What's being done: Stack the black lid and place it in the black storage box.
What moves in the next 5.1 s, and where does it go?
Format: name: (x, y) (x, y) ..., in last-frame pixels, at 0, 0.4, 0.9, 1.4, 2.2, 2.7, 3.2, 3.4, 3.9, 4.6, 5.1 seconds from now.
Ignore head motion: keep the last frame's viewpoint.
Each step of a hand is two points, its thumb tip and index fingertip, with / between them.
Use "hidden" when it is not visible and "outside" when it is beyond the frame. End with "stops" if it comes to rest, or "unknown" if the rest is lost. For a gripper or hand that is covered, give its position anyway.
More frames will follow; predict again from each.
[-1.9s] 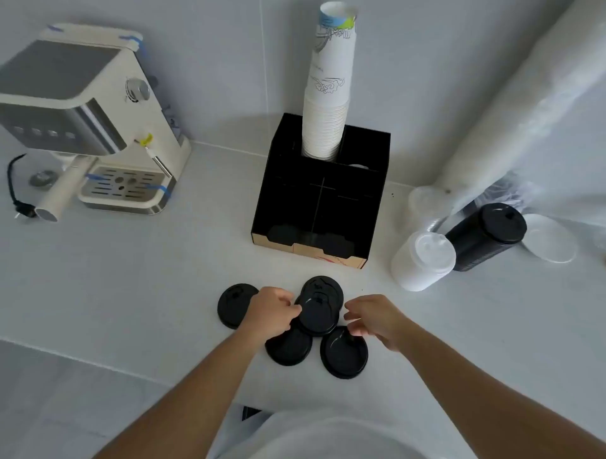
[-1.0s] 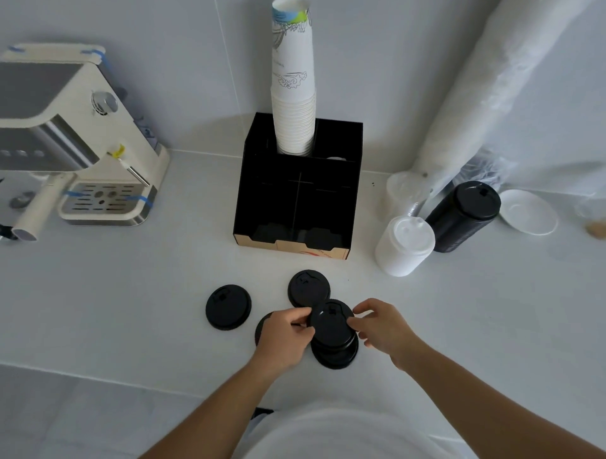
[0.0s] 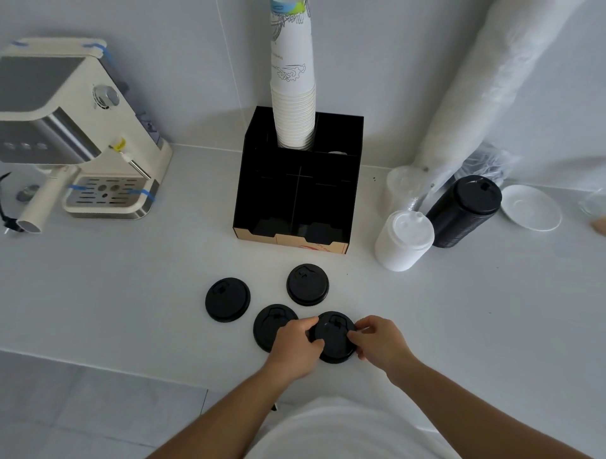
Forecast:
black plastic lid: (334, 336) (333, 327) (315, 299) (306, 277) (304, 272) (276, 294) (277, 326) (275, 325) (275, 327) (262, 310) (232, 300)
left hand: (322, 339)/(323, 316) (317, 323)/(317, 311) (298, 302)/(296, 292) (286, 277)/(285, 271) (286, 275)/(286, 268) (256, 292)/(257, 282) (257, 316)/(262, 307) (255, 313)/(260, 303) (255, 316)/(257, 310) (240, 315)/(239, 303) (210, 307)/(208, 297)
right hand: (351, 335)/(353, 333) (349, 331)/(349, 324) (329, 289)/(331, 280) (319, 268)/(320, 261) (317, 267)/(321, 259) (291, 290)/(293, 279) (291, 326)/(293, 317) (290, 325)/(293, 318) (292, 324)/(293, 324) (277, 296)/(276, 289) (243, 289)/(243, 281)

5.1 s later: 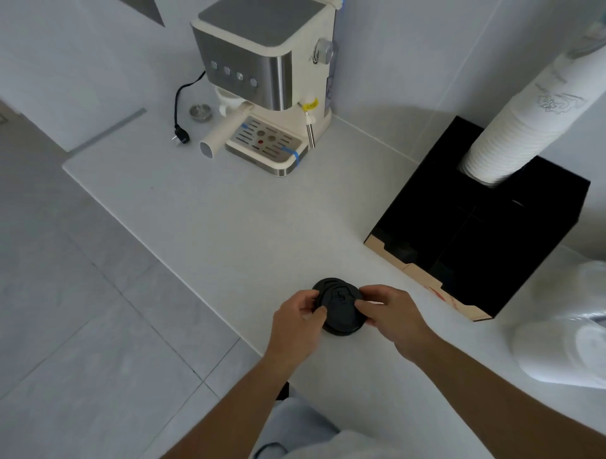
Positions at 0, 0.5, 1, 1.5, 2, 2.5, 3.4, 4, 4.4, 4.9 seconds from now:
black plastic lid: (342, 309) (333, 301) (333, 299) (334, 299) (363, 295) (412, 286) (415, 227) (410, 232) stops
left hand: (322, 306)/(322, 293) (313, 295)/(317, 285) (314, 291)/(319, 283) (317, 292)/(322, 282) (347, 285)/(350, 272) (398, 275)/(407, 265) (416, 197)/(405, 218) (418, 182)/(408, 210) (418, 183)/(411, 212) (413, 187)/(403, 210)
right hand: (355, 302)/(355, 292) (348, 296)/(348, 287) (349, 292)/(351, 284) (349, 292)/(348, 290) (383, 293)/(389, 285) (435, 288)/(441, 279) (432, 220)/(432, 220) (426, 196)/(422, 215) (426, 194)/(420, 216) (433, 189)/(427, 212)

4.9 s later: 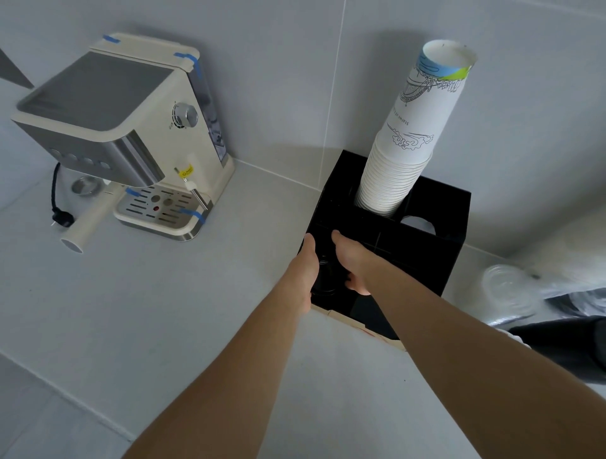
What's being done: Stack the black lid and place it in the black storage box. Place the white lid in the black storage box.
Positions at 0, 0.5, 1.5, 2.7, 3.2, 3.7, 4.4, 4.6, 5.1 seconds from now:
stack of white lids: (511, 337) (511, 337) (511, 337) (496, 365) (499, 367) (504, 376) (491, 270) (488, 225) (470, 192)
left hand: (311, 234)/(314, 253) (292, 250)/(304, 269) (392, 329)/(403, 333) (502, 358)/(493, 353) (487, 359)/(482, 369) (513, 375)/(467, 354) (500, 271)/(468, 257) (493, 246)/(447, 225) (489, 185)/(452, 193)
right hand: (334, 229)/(340, 247) (376, 238)/(358, 260) outside/(602, 396) (527, 366)/(514, 356) (535, 370)/(507, 359) (540, 385)/(504, 361) (524, 274)/(497, 253) (518, 222)/(490, 218) (491, 181)/(475, 180)

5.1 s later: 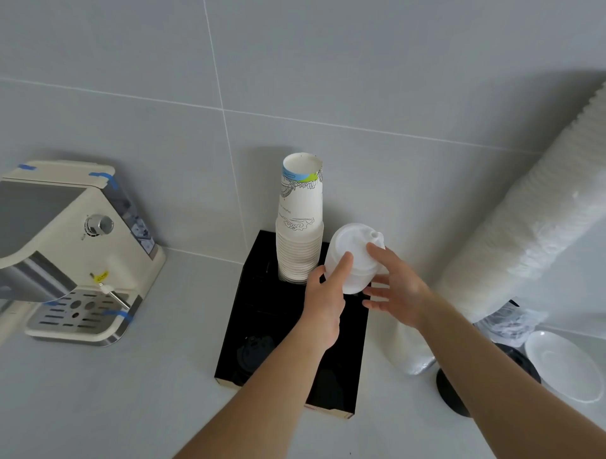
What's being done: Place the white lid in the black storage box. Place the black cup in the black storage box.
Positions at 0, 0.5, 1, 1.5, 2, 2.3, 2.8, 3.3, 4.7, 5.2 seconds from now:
stack of white lids: (355, 257) (350, 260) (351, 258) (348, 265) (347, 271) stops
black cup-shaped stack of lids: (485, 380) (485, 380) (485, 380) (485, 380) (485, 380) (485, 380) (485, 380) (485, 380) (502, 381) (505, 380)
left hand: (357, 253)/(346, 258) (349, 251)/(344, 257) (347, 245)/(339, 254) (341, 260)/(336, 266) (338, 267)/(331, 269) (338, 283)/(336, 286) (338, 292)/(336, 278) (345, 320)/(341, 306) (452, 375)/(443, 377) (457, 367)/(448, 381)
right hand: (365, 247)/(361, 245) (364, 245)/(364, 235) (365, 250)/(362, 237) (358, 261)/(354, 246) (357, 268)/(359, 250) (357, 273)/(358, 257) (359, 274)/(360, 255) (409, 301)/(406, 291) (507, 368)/(499, 354) (513, 368)/(502, 355)

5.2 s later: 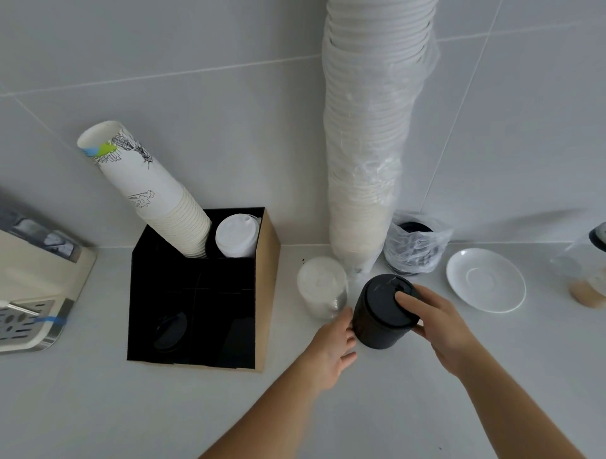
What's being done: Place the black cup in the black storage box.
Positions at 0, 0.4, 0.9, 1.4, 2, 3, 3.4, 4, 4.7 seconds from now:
black cup-shaped stack of lids: (386, 311) (390, 310) (397, 313) (366, 338) (228, 357) (144, 312) (157, 308) (148, 313) (139, 319)
left hand: (351, 307)/(356, 320) (348, 293)/(368, 318) (353, 298)/(373, 325) (313, 340)/(337, 355) (155, 381)/(204, 381) (89, 344)/(135, 342) (114, 332)/(147, 335) (95, 309)/(142, 312) (108, 314)/(115, 325)
right hand: (396, 297)/(389, 287) (403, 298)/(395, 288) (410, 300)/(399, 289) (376, 322)/(364, 309) (217, 343)/(211, 329) (118, 294)/(126, 290) (133, 288)/(139, 286) (129, 297)/(142, 286) (119, 304)/(131, 292)

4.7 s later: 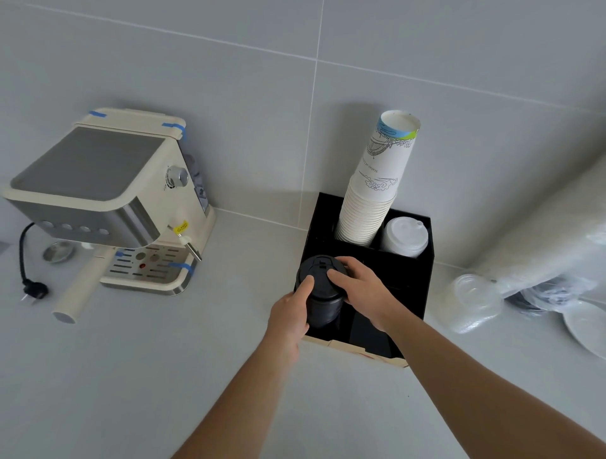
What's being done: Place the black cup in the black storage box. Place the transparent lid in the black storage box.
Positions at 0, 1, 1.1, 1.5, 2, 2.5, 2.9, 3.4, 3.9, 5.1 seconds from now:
stack of transparent lids: (468, 302) (468, 302) (468, 302) (468, 302) (468, 302) (468, 302) (468, 302) (472, 303) (470, 308) (455, 320)
left hand: (312, 278)/(314, 290) (308, 289)/(307, 297) (299, 297)/(299, 297) (323, 305)/(333, 302) (408, 312)/(413, 314) (465, 307)/(461, 311) (472, 301)/(472, 307) (473, 304)/(455, 310) (475, 312)/(460, 314) (459, 330)/(433, 320)
right hand: (327, 271)/(325, 262) (347, 275)/(349, 258) (358, 274)/(358, 259) (426, 287)/(413, 276) (512, 303)/(493, 294) (539, 311)/(529, 305) (508, 302)/(499, 298) (489, 305)/(484, 302) (488, 312)/(481, 308) (476, 314)/(470, 315)

